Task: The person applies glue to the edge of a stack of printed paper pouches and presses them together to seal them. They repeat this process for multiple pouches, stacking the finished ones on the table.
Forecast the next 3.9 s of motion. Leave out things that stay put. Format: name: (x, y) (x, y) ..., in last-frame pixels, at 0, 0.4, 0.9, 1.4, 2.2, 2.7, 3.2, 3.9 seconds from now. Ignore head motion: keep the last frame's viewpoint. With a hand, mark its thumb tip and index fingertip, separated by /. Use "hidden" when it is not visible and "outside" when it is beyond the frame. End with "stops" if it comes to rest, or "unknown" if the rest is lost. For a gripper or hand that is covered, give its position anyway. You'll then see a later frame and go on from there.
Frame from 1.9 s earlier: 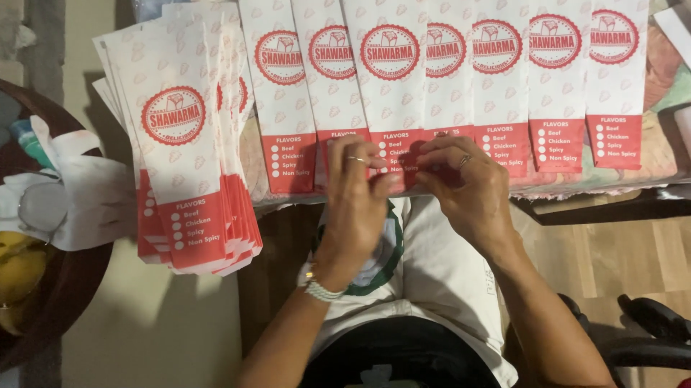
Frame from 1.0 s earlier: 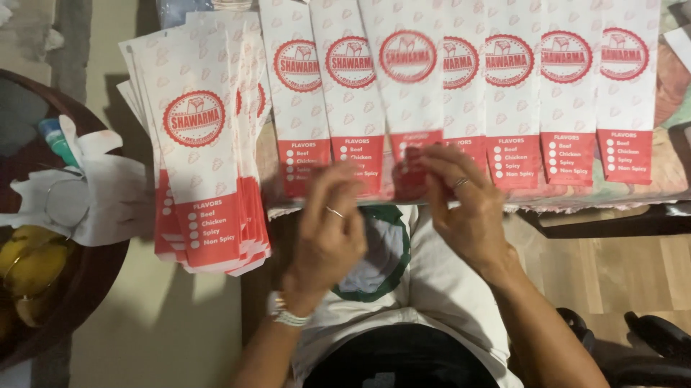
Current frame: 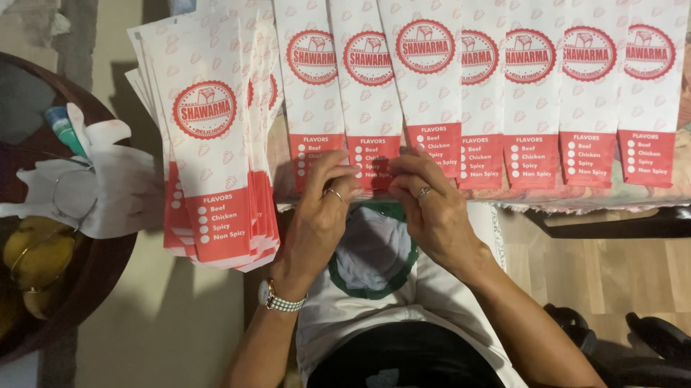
left hand: (358, 189)/(356, 186) (360, 175)/(352, 173) (353, 174)/(348, 167) (338, 183)/(357, 173) (307, 194)/(307, 181) (303, 190)/(304, 187) (302, 180)/(291, 175) (315, 181)/(290, 167)
right hand: (391, 184)/(391, 185) (382, 183)/(397, 186) (378, 181)/(389, 174) (390, 182)/(388, 173) (329, 190)/(326, 182) (328, 186)/(332, 185) (330, 185)/(335, 172) (330, 185)/(329, 172)

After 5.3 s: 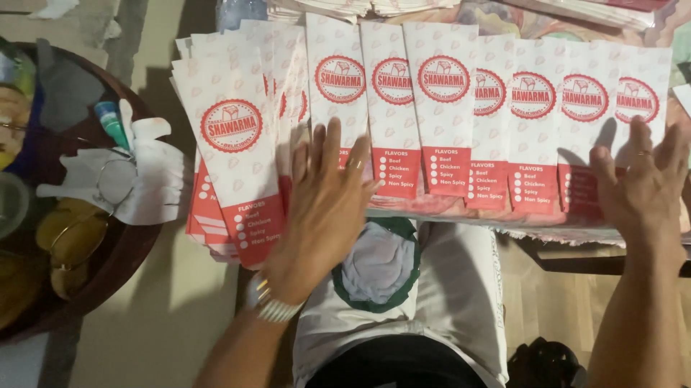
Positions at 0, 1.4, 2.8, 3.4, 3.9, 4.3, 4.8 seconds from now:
bundle of folded shawarma pouches: (502, 123) (455, 127) (427, 111) (478, 141) (478, 145) (477, 150) (468, 148)
left hand: (364, 181)/(364, 134) (455, 135)/(412, 114) (478, 129)/(436, 131) (403, 141)/(359, 117) (405, 151)/(370, 108) (419, 152)/(381, 99) (419, 154)/(388, 108)
right hand: (600, 150)/(639, 122) (469, 129)/(505, 81) (615, 192)/(575, 124) (552, 167)/(557, 151) (602, 150)/(594, 145) (608, 162)/(629, 150) (675, 174)/(614, 113)

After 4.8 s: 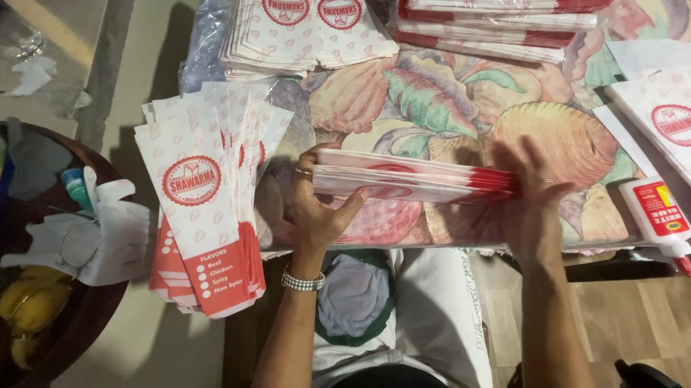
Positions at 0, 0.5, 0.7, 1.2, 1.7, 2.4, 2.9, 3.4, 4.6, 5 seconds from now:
bundle of folded shawarma pouches: (412, 178) (414, 178) (412, 178) (411, 178) (407, 176) (406, 183) (422, 216) (377, 316) (462, 268) (386, 197)
left hand: (362, 188)/(329, 151) (358, 185)/(332, 148) (354, 183)/(333, 151) (354, 184)/(334, 151) (355, 187)/(320, 144) (354, 191)/(335, 156) (344, 225)/(304, 171) (460, 310)/(440, 327) (370, 302)/(374, 253) (338, 201)/(326, 167)
right hand: (574, 191)/(527, 139) (517, 189)/(517, 175) (508, 189)/(512, 177) (515, 196)/(518, 185) (531, 187)/(526, 156) (475, 203)/(487, 185) (542, 239)/(580, 191) (467, 328)/(477, 286) (583, 259)/(561, 245) (493, 205)/(502, 188)

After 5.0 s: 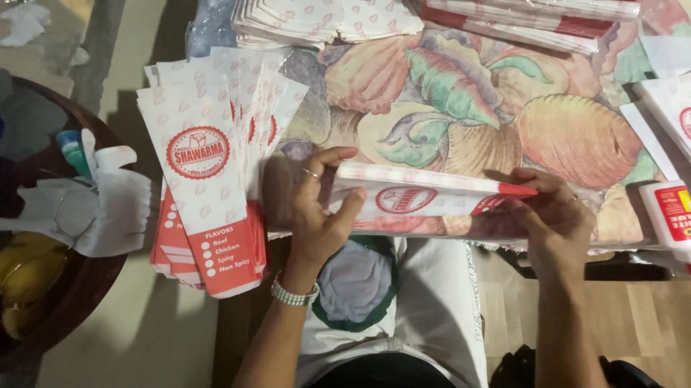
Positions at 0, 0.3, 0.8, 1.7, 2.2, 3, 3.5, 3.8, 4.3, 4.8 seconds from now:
bundle of folded shawarma pouches: (430, 190) (444, 175) (472, 176) hidden hidden outside stops
red and white shawarma pouch: (206, 181) (206, 181) (206, 181) (206, 181) (222, 176) (380, 156) (450, 139) stops
left hand: (359, 188)/(350, 152) (374, 185)/(355, 144) (383, 191)/(368, 156) (266, 187)/(262, 184) (240, 204)/(213, 165) (390, 172)/(370, 126) (413, 207)/(429, 191) (453, 235)/(449, 220) (453, 223)/(446, 223) (435, 225)/(447, 219)
right hand: (516, 203)/(527, 186) (502, 198)/(542, 178) (493, 210)/(535, 173) unknown

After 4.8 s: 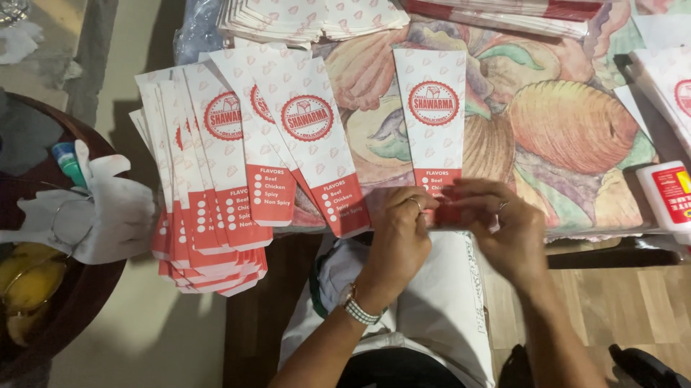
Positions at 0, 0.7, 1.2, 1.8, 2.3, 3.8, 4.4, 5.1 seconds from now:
red and white shawarma pouch: (434, 136) (582, 132) (599, 130) stops
red and white shawarma pouch: (317, 145) (343, 142) (404, 134) (403, 133) (404, 134) (541, 129) (556, 133) (550, 128)
left hand: (425, 218)/(436, 212) (376, 213)/(378, 165) (409, 194)/(412, 184) (416, 222)/(408, 218) (411, 214)/(408, 206) (550, 213)/(566, 189) (558, 210)/(577, 181) (434, 213)/(480, 167)
right hand: (456, 211)/(453, 205) (581, 201)/(576, 190) (508, 205)/(515, 196) (423, 219)/(424, 216) (422, 215)/(434, 209) (606, 194)/(600, 186) (608, 197)/(604, 189) (625, 201)/(621, 192)

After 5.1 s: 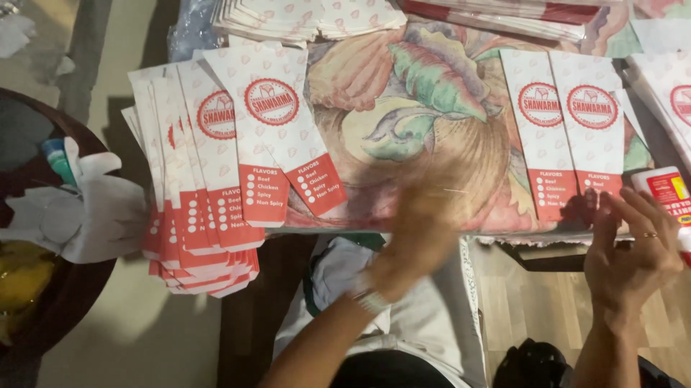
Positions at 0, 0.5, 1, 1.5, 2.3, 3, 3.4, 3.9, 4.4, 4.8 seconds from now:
red and white shawarma pouch: (300, 138) (328, 130) (374, 130) (374, 131) (397, 131) (497, 129) stops
red and white shawarma pouch: (268, 135) (268, 135) (268, 135) (268, 135) (268, 135) (268, 135) (268, 135) (266, 131) (380, 125) (377, 131)
left hand: (425, 215)/(471, 169) (387, 214)/(406, 171) (375, 223)/(373, 208) (376, 212)/(371, 212) (378, 213)/(393, 180) (489, 211)/(500, 176) (491, 220)/(504, 173) (280, 192)/(279, 152) (387, 205)/(400, 145) (363, 222)/(369, 215)
right hand: (616, 205)/(612, 196) (451, 206)/(442, 192) (376, 221)/(378, 211) (383, 213)/(387, 213) (519, 194)/(520, 183) (548, 206)/(548, 192) (546, 204)/(542, 189) (522, 210)/(529, 193) (426, 207)/(419, 191) (375, 225)/(378, 217)

